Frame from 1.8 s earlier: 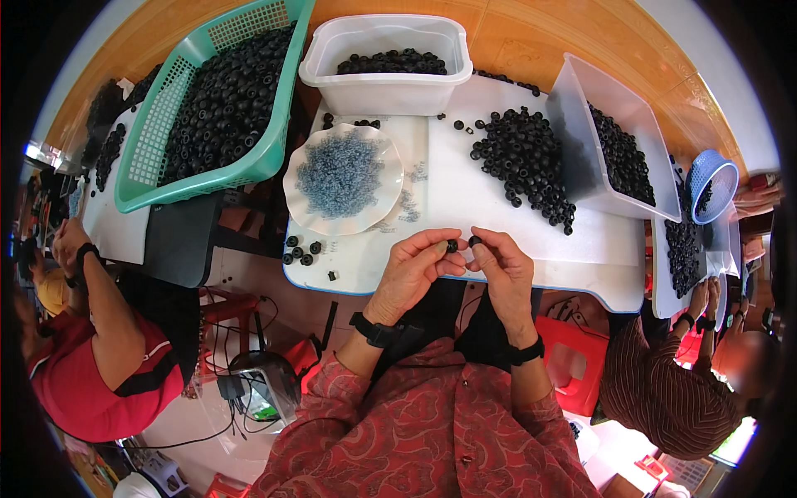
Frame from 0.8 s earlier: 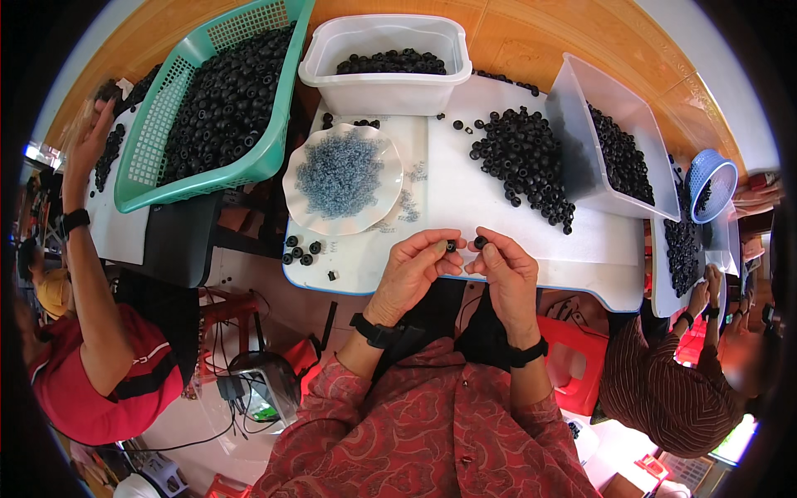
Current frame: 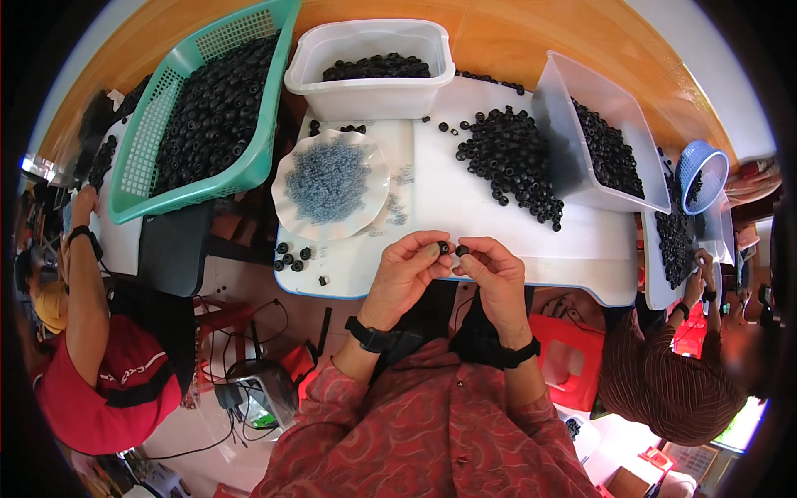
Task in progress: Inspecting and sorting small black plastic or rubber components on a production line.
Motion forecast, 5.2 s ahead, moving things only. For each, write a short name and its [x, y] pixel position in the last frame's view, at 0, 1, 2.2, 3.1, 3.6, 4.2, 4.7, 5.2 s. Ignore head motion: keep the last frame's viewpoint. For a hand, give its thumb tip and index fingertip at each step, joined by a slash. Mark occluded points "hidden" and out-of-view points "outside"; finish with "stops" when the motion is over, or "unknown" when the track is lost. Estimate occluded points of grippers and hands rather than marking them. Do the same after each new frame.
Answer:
small black plastic cap: [462, 250] [517, 209] hidden hidden hidden hidden hidden hidden
small black plastic insert: hidden hidden [505, 222] [460, 245] stops
right hand: [464, 259]/[463, 240] [525, 216]/[524, 205] [507, 228]/[509, 220] [465, 249]/[465, 237] [460, 254]/[460, 246] stops

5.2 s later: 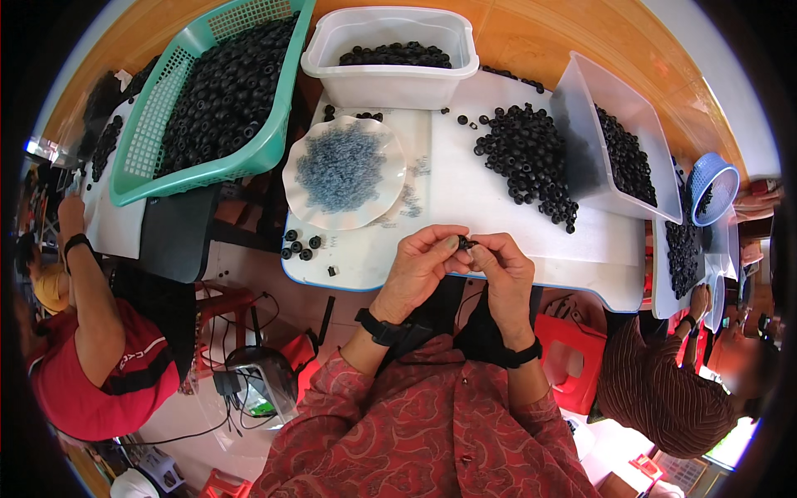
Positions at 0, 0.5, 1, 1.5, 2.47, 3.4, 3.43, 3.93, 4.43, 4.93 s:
black round plastic housing: [462, 242] [463, 244] [463, 250] [467, 250] [471, 253] [468, 256] [468, 256] [464, 257] [466, 257] [467, 268]
small black plastic insert: [471, 244] [471, 245] [471, 251] [477, 254] [484, 258] [474, 260] [474, 260] [474, 261] [474, 261] [471, 271]
left hand: [451, 240]/[464, 229] [452, 242]/[466, 231] [452, 246]/[464, 235] [454, 249]/[468, 235] [457, 251]/[472, 238] [456, 254]/[471, 242] [457, 255]/[471, 242] [458, 258]/[469, 245] [456, 256]/[469, 244] [458, 264]/[469, 255]
right hand: [476, 248]/[474, 241] [477, 250]/[474, 240] [474, 259]/[476, 247] [482, 264]/[479, 241] [487, 269]/[488, 254] [480, 269]/[480, 255] [480, 268]/[480, 255] [474, 266]/[474, 256] [478, 268]/[479, 258] [473, 276]/[475, 269]

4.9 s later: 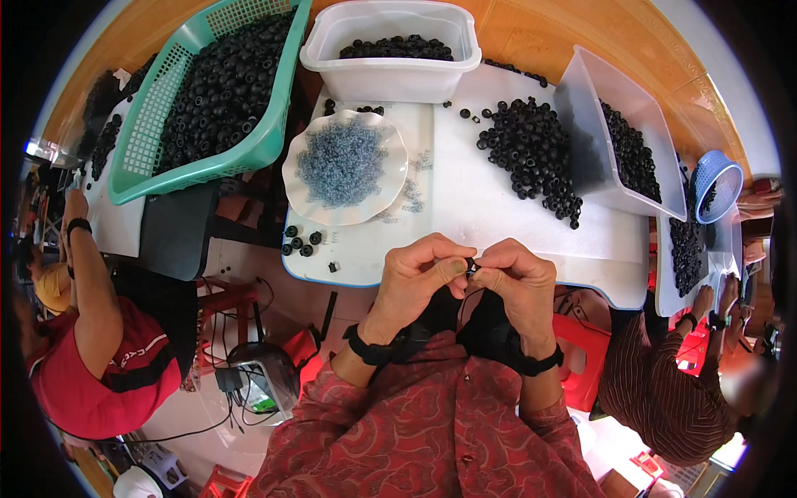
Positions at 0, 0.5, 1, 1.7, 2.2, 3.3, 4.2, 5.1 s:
black round plastic housing: [470, 264] [461, 251] hidden hidden hidden hidden [468, 213] hidden
left hand: [461, 259]/[472, 251] [452, 248]/[460, 240] [455, 220]/[459, 215] [462, 225]/[465, 218] [471, 236]/[465, 215] [453, 221]/[459, 214] [469, 221]/[470, 204] [376, 131]/[375, 126]
right hand: [476, 272]/[478, 265] [468, 256]/[469, 252] [462, 228]/[464, 224] [480, 224]/[475, 218] [445, 235]/[441, 197] [485, 219]/[481, 201] [480, 232]/[475, 223] [474, 232]/[471, 222]

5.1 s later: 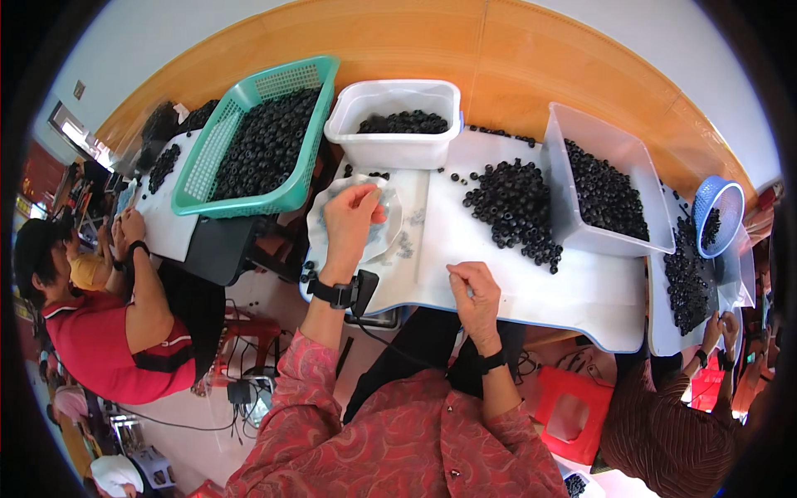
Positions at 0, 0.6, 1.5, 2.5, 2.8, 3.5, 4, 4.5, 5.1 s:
small black plastic ring: hidden hidden hidden hidden hidden [478, 244] [478, 252] [475, 266] [460, 284]
left hand: [377, 192]/[378, 188] [392, 264]/[393, 256] [412, 265]/[413, 266] [444, 278]/[450, 271] [445, 277]/[451, 269] [446, 277]/[453, 273] [447, 276]/[452, 271] [445, 277]/[451, 273] [445, 285]/[454, 280]
right hand: [456, 276]/[452, 267] [454, 276]/[452, 267] [456, 275]/[453, 267] [454, 279]/[455, 276] [459, 274]/[460, 268] [501, 240]/[486, 224] [482, 258]/[482, 247] [476, 272]/[475, 259] [464, 294]/[463, 277]

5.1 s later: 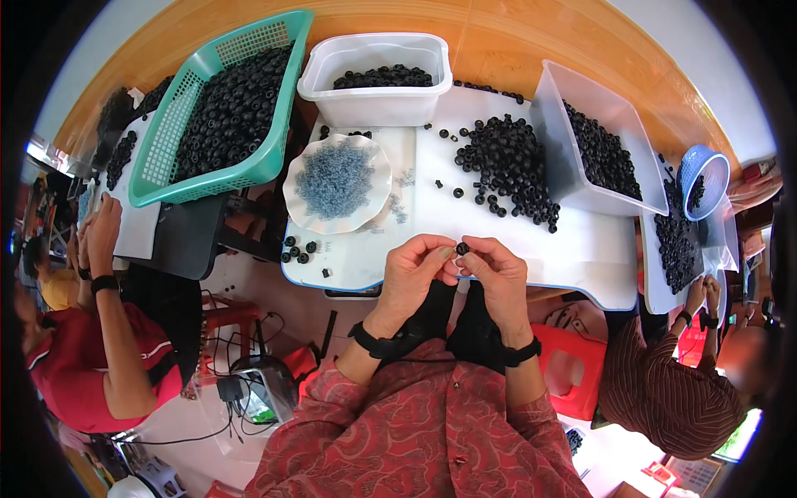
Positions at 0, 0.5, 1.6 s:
small black plastic ring: [462, 248] [460, 252] [452, 262]
right hand: [466, 258]/[465, 240] [464, 262]/[464, 246] [458, 271]/[456, 258]

